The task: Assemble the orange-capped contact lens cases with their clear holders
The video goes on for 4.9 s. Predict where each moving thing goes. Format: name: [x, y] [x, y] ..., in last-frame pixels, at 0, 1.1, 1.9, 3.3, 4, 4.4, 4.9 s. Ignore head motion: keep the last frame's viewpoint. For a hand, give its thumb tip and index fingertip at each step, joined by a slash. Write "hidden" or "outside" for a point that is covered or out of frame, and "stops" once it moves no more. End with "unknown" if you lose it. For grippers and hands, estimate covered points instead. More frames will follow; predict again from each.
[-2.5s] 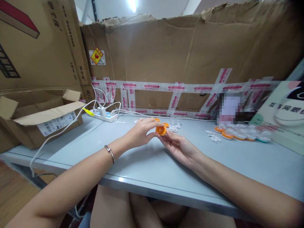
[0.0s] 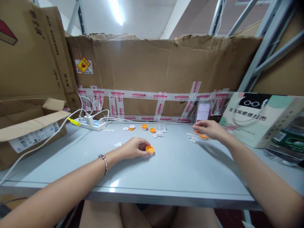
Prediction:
white lens holder stem: hidden [167, 128] [141, 129] [148, 137] [149, 138] [150, 137] [149, 134]
small white lens basket: hidden hidden [155, 135] [150, 136] [150, 138] [151, 138] [150, 135]
left hand: [151, 154]/[151, 149] [154, 141]/[154, 135] [142, 131]/[144, 126] [149, 136]/[149, 134] [149, 138]/[149, 133] [150, 140]/[148, 133] [148, 135]/[145, 132]
right hand: [191, 128]/[193, 130] [171, 131]/[175, 130] [156, 138]/[153, 137] [151, 137]/[145, 134] [150, 140]/[145, 137] [150, 140]/[148, 137] [150, 139]/[148, 133]

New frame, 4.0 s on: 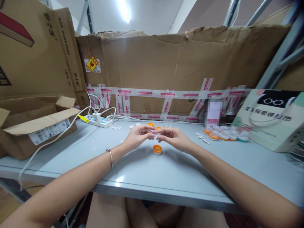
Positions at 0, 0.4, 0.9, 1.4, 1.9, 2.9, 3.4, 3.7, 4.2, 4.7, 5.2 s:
left hand: [156, 136]/[156, 130] [157, 137]/[156, 131] [156, 133]/[152, 130] [158, 136]/[155, 135] [157, 136]/[156, 135] [157, 136]/[157, 136] [152, 132]/[149, 135] [153, 133]/[150, 136] [153, 134]/[151, 136] [153, 136]/[151, 138] [153, 133]/[151, 135]
right hand: [157, 138]/[152, 134] [158, 138]/[155, 134] [158, 137]/[155, 131] [159, 139]/[163, 135] [159, 138]/[163, 136] [159, 131]/[159, 143] [164, 133]/[161, 129] [166, 134]/[164, 136] [167, 128]/[168, 128] [168, 134]/[169, 132] [163, 133]/[160, 128]

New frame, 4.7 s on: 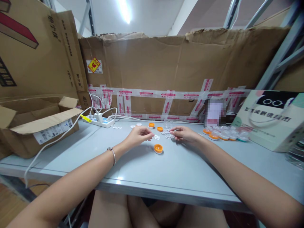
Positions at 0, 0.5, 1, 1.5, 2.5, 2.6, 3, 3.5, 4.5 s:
small white lens basket: [170, 131] [165, 130] [161, 132] [157, 135] stops
left hand: [155, 136]/[153, 137] [154, 133]/[153, 135] [155, 133]/[153, 135] [156, 134]/[154, 135] [156, 131]/[153, 132] stops
right hand: [169, 134]/[170, 132] [164, 133]/[161, 128] [163, 133]/[161, 129] [156, 138]/[151, 133] [159, 137]/[154, 131] [159, 137]/[155, 132] [161, 137]/[154, 132] [159, 139]/[152, 134] [160, 138]/[155, 136]

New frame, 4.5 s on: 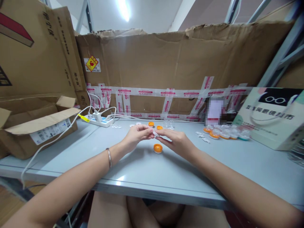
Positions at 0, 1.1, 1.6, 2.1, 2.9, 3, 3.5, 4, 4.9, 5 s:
white lens holder stem: [155, 134] [158, 131] [157, 133] [158, 132] [157, 132] [158, 132] [160, 134] [158, 142] [158, 145] [157, 145]
small white lens basket: [156, 135] [159, 131] [158, 133] [159, 132] [158, 132] [159, 132] [161, 133] [158, 141] [158, 144] [157, 144]
small white lens basket: [156, 133] [159, 131] [158, 133] [159, 132] [158, 133] [159, 133] [161, 134] [159, 141] [158, 144] [158, 144]
left hand: [154, 130]/[152, 132] [155, 135]/[158, 131] [155, 135]/[158, 132] [156, 136]/[157, 133] [154, 134]/[156, 135] [155, 135]/[156, 134] [158, 139]/[156, 138] [161, 157]/[156, 147] stops
right hand: [159, 137]/[153, 135] [160, 129]/[156, 132] [160, 131]/[155, 134] [158, 135]/[154, 134] [157, 136]/[154, 130] [157, 136]/[156, 131] [159, 134]/[158, 133] [158, 143]/[155, 143] [158, 146]/[156, 147] [158, 146]/[157, 147]

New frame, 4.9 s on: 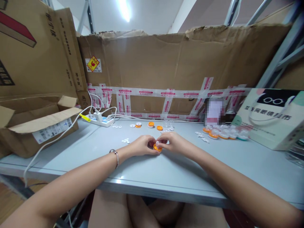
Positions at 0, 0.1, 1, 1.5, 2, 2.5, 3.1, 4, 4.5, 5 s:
orange lens case cap: [157, 148] [157, 148] [153, 134] [155, 134] [156, 134] [155, 133] [155, 133] [158, 134] [159, 134] [159, 131]
white lens holder stem: [158, 144] [157, 144] [154, 129] [156, 130] [156, 130] [156, 129] [156, 129] [159, 129] [160, 129] [161, 127]
small white lens basket: [158, 143] [157, 143] [154, 129] [156, 129] [156, 129] [156, 128] [156, 129] [159, 129] [160, 128] [161, 127]
small white lens basket: [158, 143] [158, 143] [154, 128] [156, 129] hidden hidden hidden hidden hidden hidden
clear plastic lens case cup: hidden hidden [170, 124] [162, 119] [157, 125] [156, 126] [157, 127] [159, 127] [160, 127] [162, 125]
left hand: [161, 154]/[157, 149] [161, 155]/[156, 148] [155, 137]/[154, 130] [158, 137]/[157, 132] [159, 136]/[159, 133] [158, 136]/[159, 132] [159, 136]/[159, 133] [159, 135]/[161, 133] [160, 136]/[163, 133] [162, 137]/[161, 128]
right hand: [158, 145]/[156, 146] [158, 145]/[157, 146] [168, 123]/[175, 120] [165, 119]/[164, 115] [157, 128]/[156, 124] [157, 129]/[156, 127] [157, 127]/[159, 127] [161, 126]/[162, 125] [162, 126]/[163, 124] [163, 124]/[166, 125]

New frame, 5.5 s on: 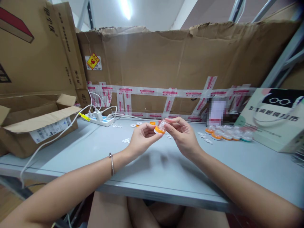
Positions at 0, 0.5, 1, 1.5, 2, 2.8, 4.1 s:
right hand: [166, 125]/[167, 124] [164, 126]/[168, 124] [162, 128]/[166, 125] [164, 124]/[160, 123] [164, 125]/[161, 122] [164, 126]/[162, 123] [163, 127]/[161, 129]

